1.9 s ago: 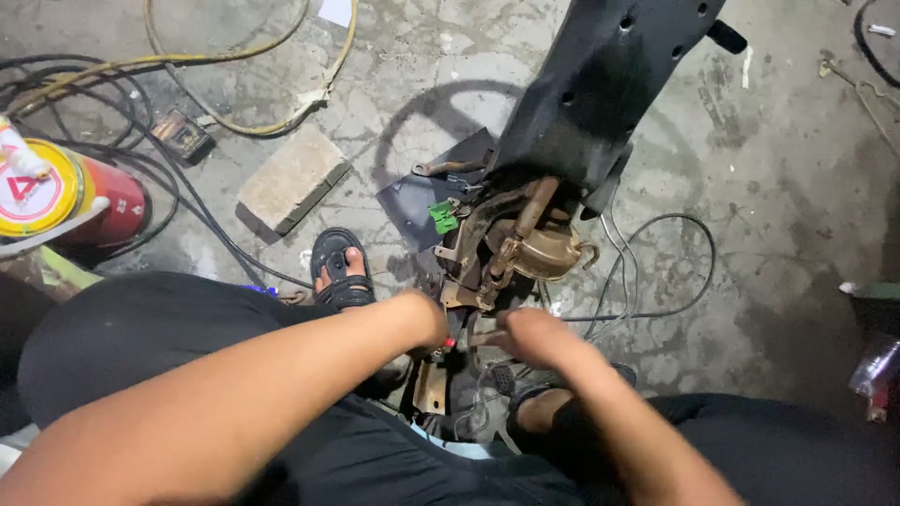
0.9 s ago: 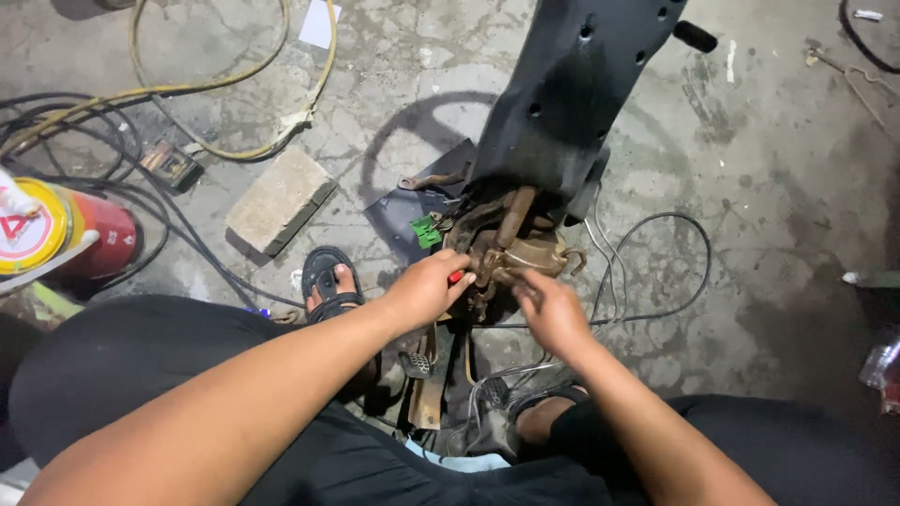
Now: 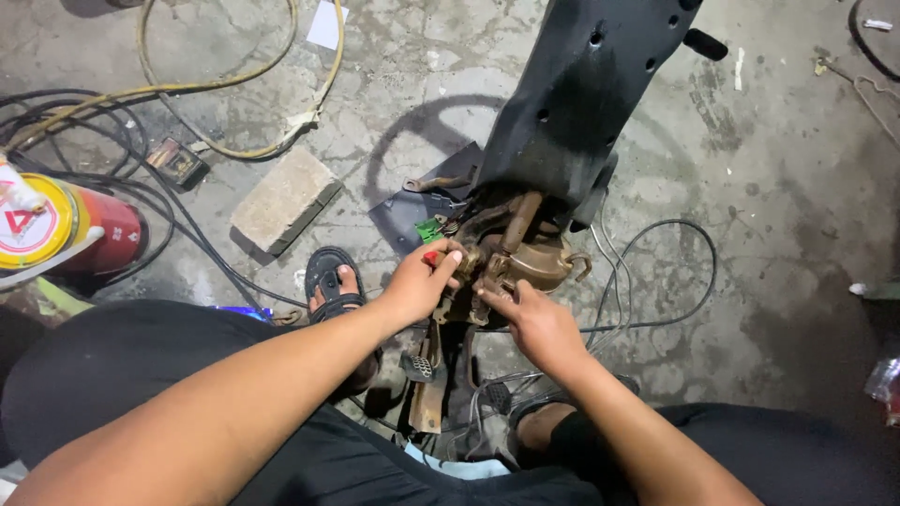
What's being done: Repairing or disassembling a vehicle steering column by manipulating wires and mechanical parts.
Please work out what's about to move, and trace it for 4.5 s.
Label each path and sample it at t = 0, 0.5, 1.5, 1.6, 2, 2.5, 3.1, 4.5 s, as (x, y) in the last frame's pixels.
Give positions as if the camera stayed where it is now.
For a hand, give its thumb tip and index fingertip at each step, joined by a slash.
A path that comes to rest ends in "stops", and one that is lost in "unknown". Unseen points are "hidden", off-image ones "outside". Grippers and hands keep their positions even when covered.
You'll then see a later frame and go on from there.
small red-handled paintbrush: (439, 257) (430, 255) (451, 276) (450, 277) (445, 276) (446, 274) (450, 269) (451, 279)
small metal scrubbing tool: (501, 285) (508, 259) (502, 306) (502, 308) (503, 309) (498, 310) (507, 321) (515, 290)
left hand: (456, 258)/(462, 254) (449, 248)/(457, 246) (469, 276)/(476, 265) (468, 276)/(475, 263) (464, 276)/(472, 267) (464, 277)/(473, 267) (465, 271)/(472, 257) (466, 286)/(476, 261)
right hand: (517, 320)/(483, 295) (517, 288)/(488, 261) (496, 308)/(497, 300) (492, 310)/(490, 301) (480, 308)/(480, 301) (482, 311)/(480, 312) (518, 327)/(504, 325) (530, 310)/(526, 301)

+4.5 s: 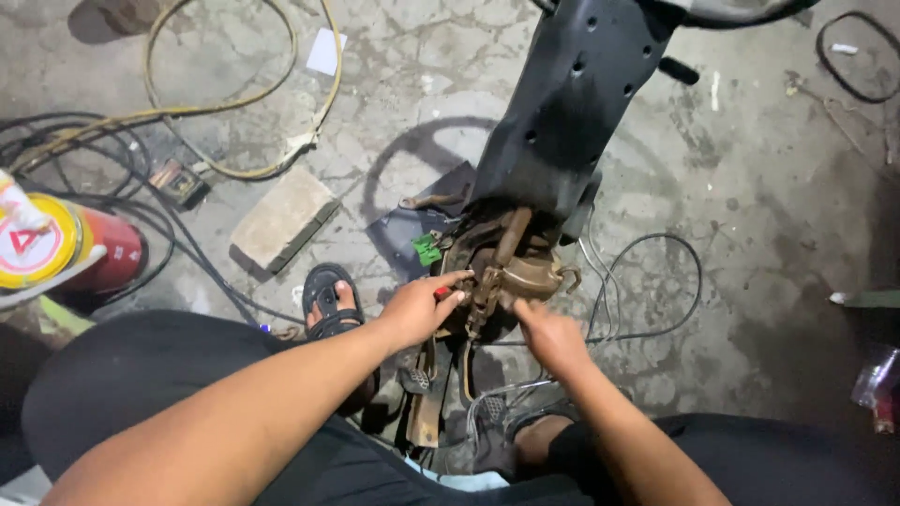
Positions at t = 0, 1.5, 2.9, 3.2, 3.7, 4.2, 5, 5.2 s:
small metal scrubbing tool: (508, 302) (505, 309) (490, 280) (493, 279) (498, 275) (549, 274) (542, 276) (572, 265)
left hand: (460, 297)/(470, 274) (458, 299)/(469, 277) (449, 287)/(445, 274) (448, 285)/(445, 262) (450, 284)/(451, 258) (463, 284)/(471, 262) (466, 290)/(475, 269) (465, 292)/(473, 271)
right hand: (522, 321)/(519, 312) (477, 325)/(486, 324) (502, 318)/(477, 284) (509, 317)/(479, 280) (511, 302)/(485, 270) (551, 292)/(558, 277) (533, 293)/(530, 274) (579, 285)/(576, 262)

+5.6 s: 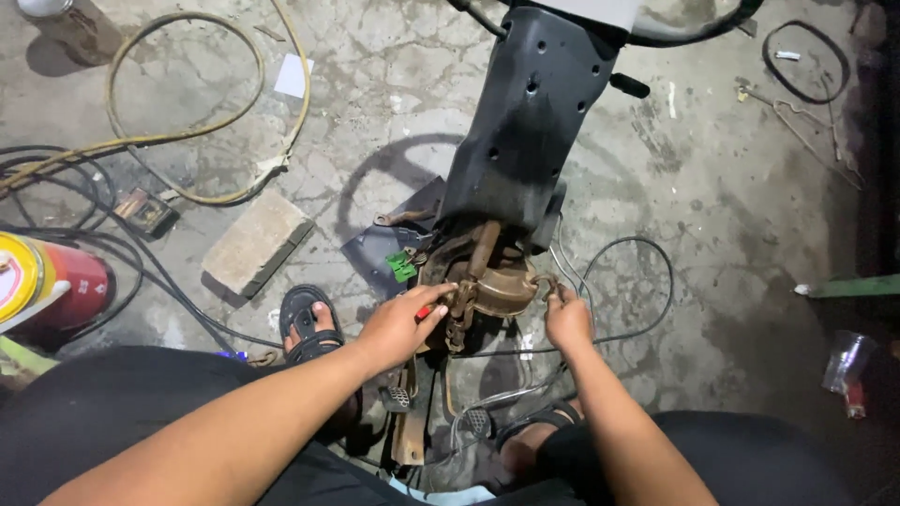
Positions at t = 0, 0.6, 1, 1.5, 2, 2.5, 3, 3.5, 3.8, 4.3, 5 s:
small metal scrubbing tool: (555, 288) (552, 295) (552, 297) (550, 289) (548, 283) (547, 287) (544, 286) (542, 286) (541, 284) (537, 282) (544, 284)
right hand: (553, 297)/(557, 291) (547, 303)/(540, 304) (544, 306)/(547, 302) (548, 296)/(547, 289) (529, 297)/(543, 276) (538, 296)/(555, 282) (536, 300)/(546, 276) (539, 295)/(547, 279) (536, 296)/(541, 272) (535, 301)/(537, 275) (541, 302)/(547, 275)

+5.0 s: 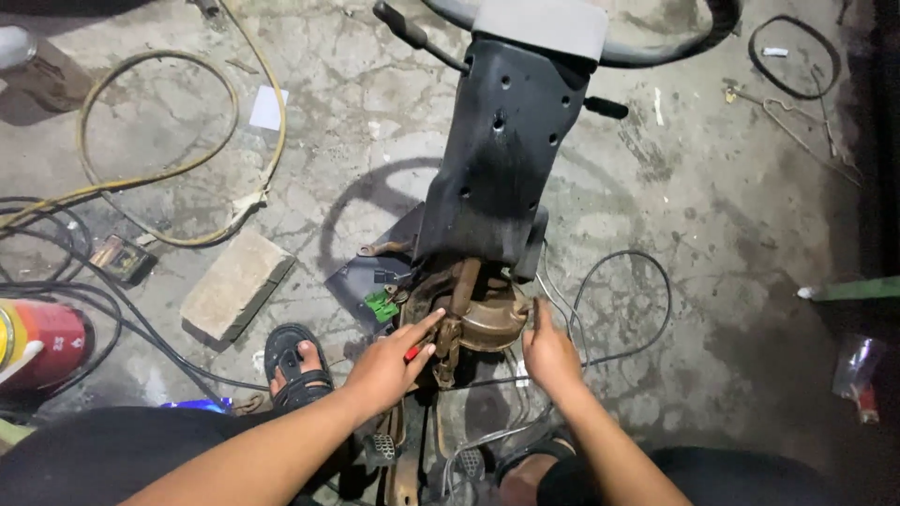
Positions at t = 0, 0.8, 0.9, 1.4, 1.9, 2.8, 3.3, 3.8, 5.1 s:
small red-handled paintbrush: (413, 353) (423, 348) (420, 355) (415, 346) (396, 329) (395, 310) (396, 313) (402, 317) (403, 298)
small metal scrubbing tool: (533, 311) (494, 318) (486, 320) (494, 323) (466, 348) (472, 304) (461, 299) (473, 281) (484, 298)
left hand: (430, 349)/(442, 315) (433, 353)/(447, 316) (429, 360)/(446, 313) (427, 346)/(440, 306) (417, 323)/(427, 304) (412, 305)/(421, 287) (416, 310)/(423, 288) (424, 308)/(430, 285) (418, 292)/(424, 299)
right hand: (530, 331)/(537, 300) (497, 342)/(493, 302) (483, 347)/(488, 305) (499, 343)/(493, 306) (459, 359)/(464, 325) (480, 325)/(451, 293) (475, 321)/(448, 285) (484, 307)/(469, 271) (481, 304)/(479, 284)

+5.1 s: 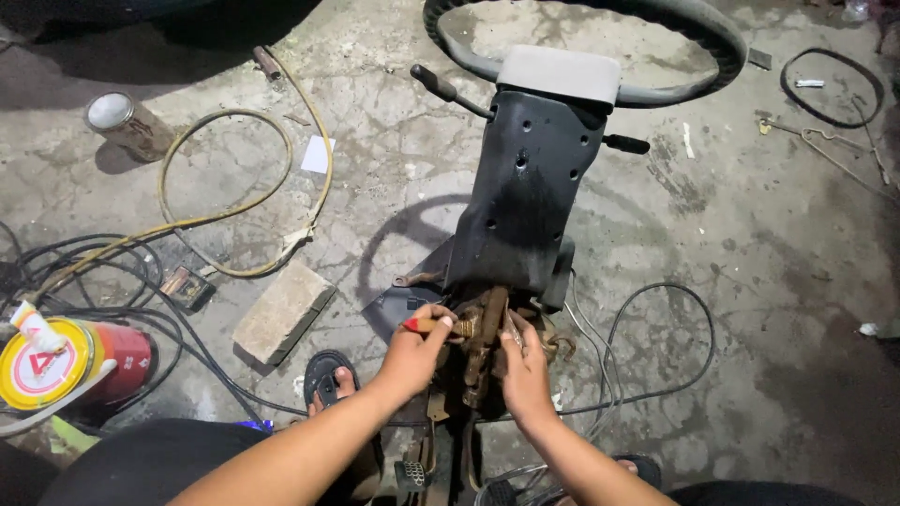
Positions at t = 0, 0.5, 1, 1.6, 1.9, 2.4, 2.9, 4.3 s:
small red-handled paintbrush: (433, 325) (442, 317) (439, 317) (440, 328) (446, 341) (473, 402) (470, 423) (448, 391)
small metal scrubbing tool: (512, 326) (525, 314) (528, 317) (515, 312) (503, 332) (493, 323) (492, 318) (497, 336)
left hand: (448, 319)/(453, 326) (457, 312)/(468, 308) (458, 313)/(461, 306) (464, 327)/(472, 315) (466, 345)/(469, 332) (460, 395)/(470, 390) (464, 406)/(471, 403) (459, 403)/(454, 388)
right hand: (508, 331)/(506, 312) (524, 326)/(530, 296) (527, 329)/(527, 297) (516, 331)/(513, 296) (508, 351)/(499, 315) (507, 347)/(491, 312) (515, 345)/(491, 308) (513, 359)/(495, 320)

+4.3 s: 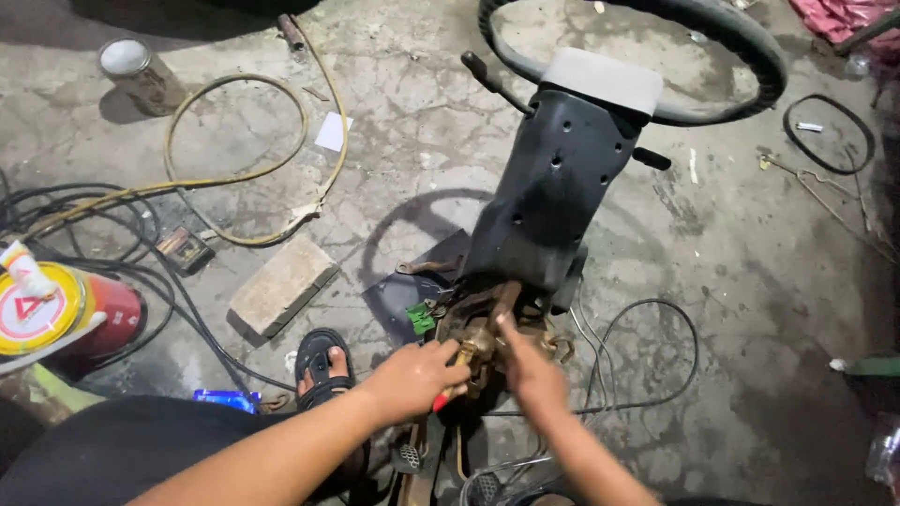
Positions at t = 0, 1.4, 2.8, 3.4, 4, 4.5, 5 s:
small red-handled paintbrush: (453, 379) (445, 329) (458, 349) (467, 349) (460, 344) (449, 311) (448, 313)
small metal scrubbing tool: (502, 332) (504, 344) (529, 314) (518, 329) (502, 333) (497, 324) (512, 306)
left hand: (463, 392)/(459, 377) (467, 323)/(477, 316) (476, 347)/(475, 329) (480, 347)/(474, 334) (470, 350)/(461, 340) (462, 316)/(453, 316) (473, 308)/(465, 308)
right hand: (516, 356)/(502, 316) (505, 337)/(490, 338) (524, 316)/(516, 299) (528, 349)/(524, 319) (501, 354)/(486, 324) (517, 345)/(490, 314) (524, 329)/(505, 294)

